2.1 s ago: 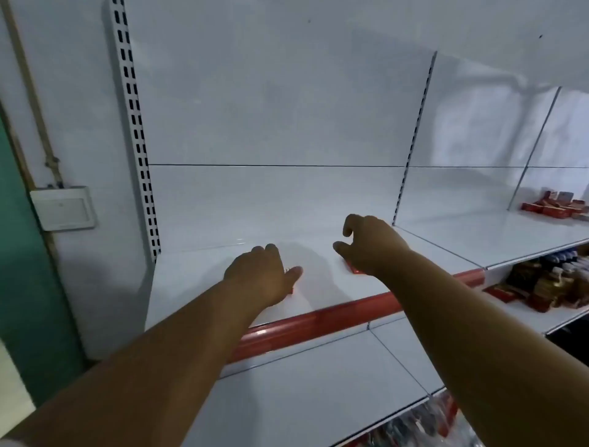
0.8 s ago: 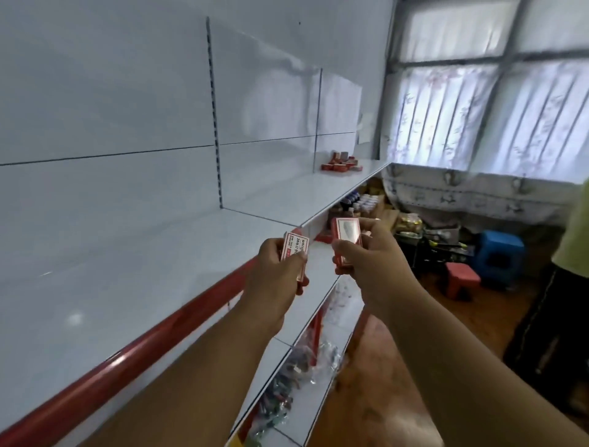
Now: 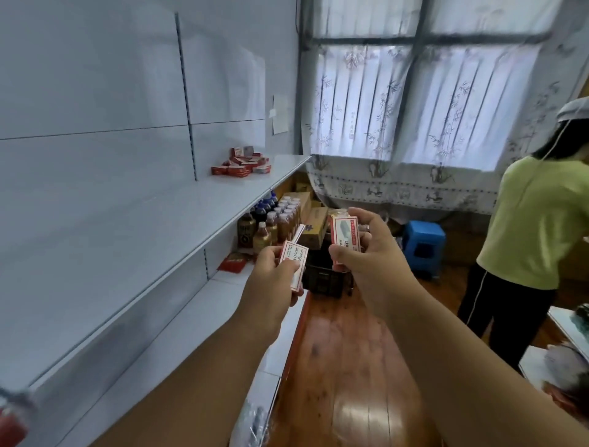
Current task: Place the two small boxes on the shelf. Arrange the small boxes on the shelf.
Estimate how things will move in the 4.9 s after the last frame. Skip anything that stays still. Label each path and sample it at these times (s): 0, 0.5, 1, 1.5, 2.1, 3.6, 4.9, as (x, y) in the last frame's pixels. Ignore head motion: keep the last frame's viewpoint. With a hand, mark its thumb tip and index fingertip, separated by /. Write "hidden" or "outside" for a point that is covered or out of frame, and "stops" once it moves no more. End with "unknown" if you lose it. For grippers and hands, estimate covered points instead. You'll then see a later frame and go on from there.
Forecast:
red and white staple box: (293, 263) (340, 189) (322, 159) (292, 147) (282, 152) hidden (284, 152)
red and white staple box: (345, 239) (366, 182) (338, 157) (303, 144) (279, 154) hidden hidden
red and white staple box: hidden hidden hidden (252, 164) (252, 164) (253, 161) (270, 146)
red and white staple box: hidden hidden hidden (257, 161) (257, 161) (258, 155) (277, 145)
left hand: (291, 255)/(291, 246) (340, 186)/(340, 176) (322, 156)/(321, 152) (293, 148)/(289, 144) (274, 155)/(270, 151) (259, 158)/(248, 150) (273, 144)/(268, 139)
right hand: (329, 247)/(344, 208) (357, 187)/(369, 169) (333, 162)/(338, 150) (302, 148)/(302, 138) (275, 151)/(273, 150) (259, 158)/(254, 151) (277, 142)/(275, 141)

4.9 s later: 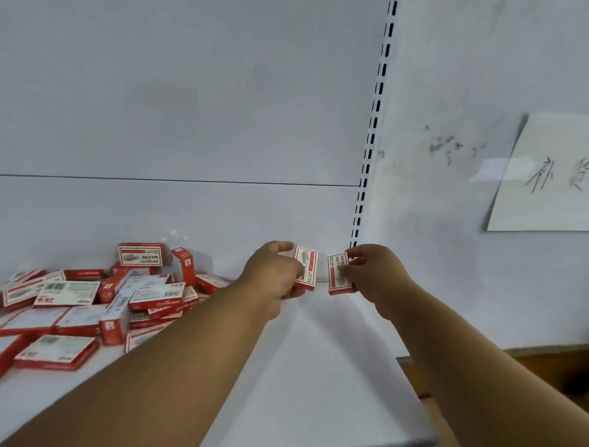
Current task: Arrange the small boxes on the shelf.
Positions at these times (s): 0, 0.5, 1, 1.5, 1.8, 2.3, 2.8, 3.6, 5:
red and white staple box: (147, 336) (147, 336) (147, 336) (118, 351) (130, 347) (129, 322) (287, 298) (327, 292) (324, 298)
red and white staple box: hidden (203, 335) (203, 335) (194, 328) (188, 332) (193, 319) (345, 293) (344, 273) (348, 258)
red and white staple box: (306, 267) (314, 296) (313, 303) stops
red and white staple box: (340, 274) (334, 296) (338, 299) stops
left hand: (294, 270)/(296, 245) (307, 287)/(298, 280) (160, 308)/(173, 301) (121, 336)/(136, 328) (133, 346)/(145, 326) (146, 317)/(168, 297) (291, 297)/(283, 270) (323, 286)/(318, 275) (336, 265)/(331, 256)
right hand: (347, 267)/(342, 258) (346, 286)/(339, 278) (205, 303)/(212, 294) (176, 347)/(210, 312) (180, 322)/(186, 314) (194, 325)/(189, 297) (347, 285)/(352, 260) (347, 274)/(346, 264) (356, 254)/(351, 244)

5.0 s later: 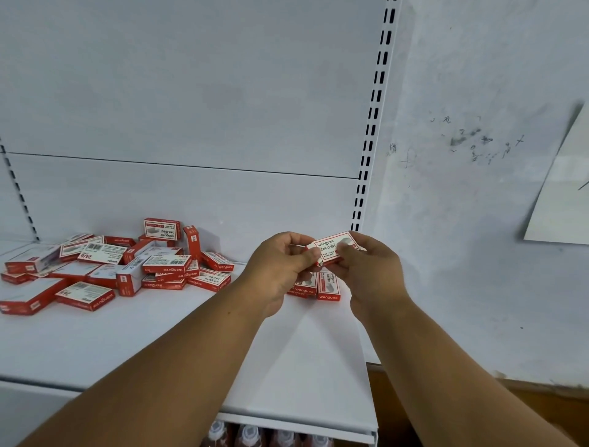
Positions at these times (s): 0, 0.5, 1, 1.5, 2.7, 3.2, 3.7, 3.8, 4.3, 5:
red and white staple box: (333, 248) (335, 248) (326, 250) (317, 256) (322, 258) (319, 261) (320, 261) (321, 263) (314, 263) (326, 281)
left hand: (317, 252)/(315, 244) (313, 251)/(310, 244) (303, 245)/(307, 233) (290, 245)/(304, 246) (302, 259)/(302, 244) (294, 252)/(305, 247) (296, 257)/(303, 250) (295, 258)/(303, 251) (298, 247)/(300, 250) (306, 283)/(312, 276)
right hand: (341, 245)/(340, 235) (341, 246)/(350, 242) (330, 251)/(343, 244) (309, 268)/(317, 243) (316, 267)/(316, 256) (314, 270)/(315, 256) (312, 273)/(314, 255) (314, 273)/(315, 255) (304, 273)/(302, 256) (329, 266)/(337, 277)

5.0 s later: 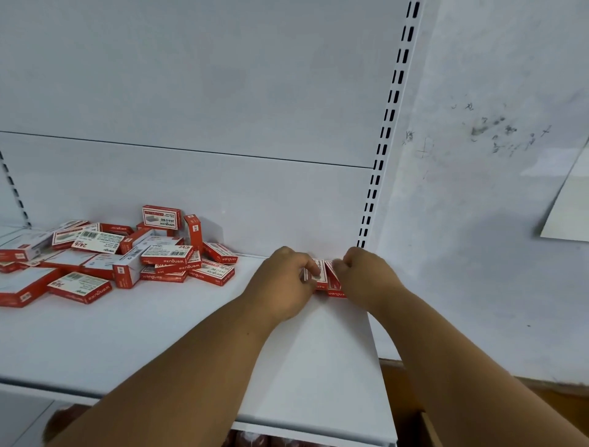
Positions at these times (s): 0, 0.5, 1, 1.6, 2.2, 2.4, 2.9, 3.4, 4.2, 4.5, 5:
red and white staple box: (179, 265) (179, 265) hidden hidden (184, 244) (199, 217) (299, 269) (309, 308) (323, 308) stops
red and white staple box: (167, 253) (167, 253) (167, 253) (163, 250) (183, 214) (216, 205) (316, 268) (333, 320) stops
white box with red sides: (25, 286) (25, 286) (25, 286) (25, 286) (25, 286) (25, 286) (25, 286) (25, 286) hidden hidden (14, 252)
white box with red sides: (129, 268) (129, 268) (129, 268) (129, 268) (129, 268) (129, 268) (129, 268) (129, 268) (129, 268) (122, 254) (77, 231)
left hand: (315, 278)/(321, 271) (299, 264)/(308, 250) (149, 254)/(173, 236) (142, 250)/(156, 234) (167, 252)/(172, 224) (182, 212)/(182, 208) (281, 253)/(279, 272) (311, 304)/(292, 302) (85, 280)/(88, 271) (44, 262)/(54, 247) (16, 263)/(11, 227)
right hand: (339, 260)/(346, 272) (337, 256)/(331, 248) (197, 250)/(203, 241) (156, 262)/(175, 248) (195, 230)/(197, 213) (231, 212)/(233, 208) (319, 275)/(330, 274) (332, 311)/(327, 312) (111, 270)/(119, 255) (108, 263)/(128, 239) (87, 238)/(74, 227)

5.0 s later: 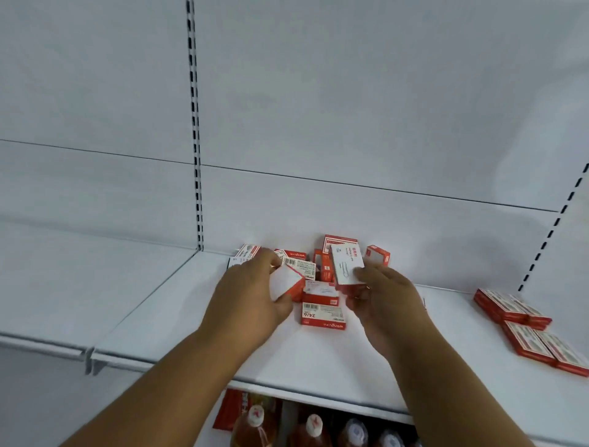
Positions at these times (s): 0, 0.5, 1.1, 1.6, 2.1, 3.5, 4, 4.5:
white box with red sides: (285, 281) (201, 251) (178, 245) (187, 257) (179, 255) stops
white box with red sides: (348, 265) (260, 250) (198, 245) (202, 261) hidden hidden (206, 258) (206, 258)
red and white staple box: (247, 252) hidden hidden hidden (244, 250) (242, 212) (359, 259) (522, 323)
red and white staple box: (269, 260) (269, 260) (269, 260) (269, 260) hidden (280, 216) (381, 267) (588, 331)
left hand: (299, 293)/(282, 259) (186, 251)/(205, 248) (174, 237)/(173, 236) (177, 247)/(180, 237) (224, 252)/(229, 245) (233, 220)/(237, 214) (352, 271)/(356, 253) (524, 337)/(506, 305)
right hand: (353, 271)/(346, 262) (263, 259)/(271, 228) (206, 238)/(207, 232) (211, 246)/(213, 242) (238, 243)/(243, 242) (282, 215)/(287, 216) (383, 276)/(390, 272) outside

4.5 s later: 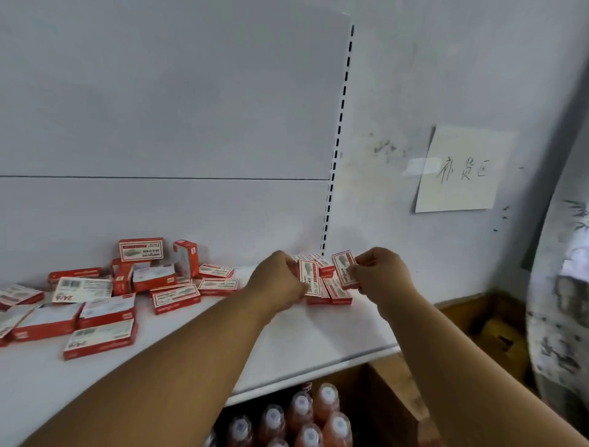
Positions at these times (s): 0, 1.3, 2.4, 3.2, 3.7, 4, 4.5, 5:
red and white staple box: (346, 269) (331, 280) hidden hidden hidden hidden hidden hidden
white box with red sides: (185, 258) (189, 255) (31, 260) outside outside outside hidden hidden
left hand: (309, 288)/(298, 265) (148, 264)/(147, 257) outside outside outside outside outside outside
right hand: (352, 268)/(356, 265) (179, 253)/(196, 231) (1, 269)/(19, 246) outside outside outside outside outside

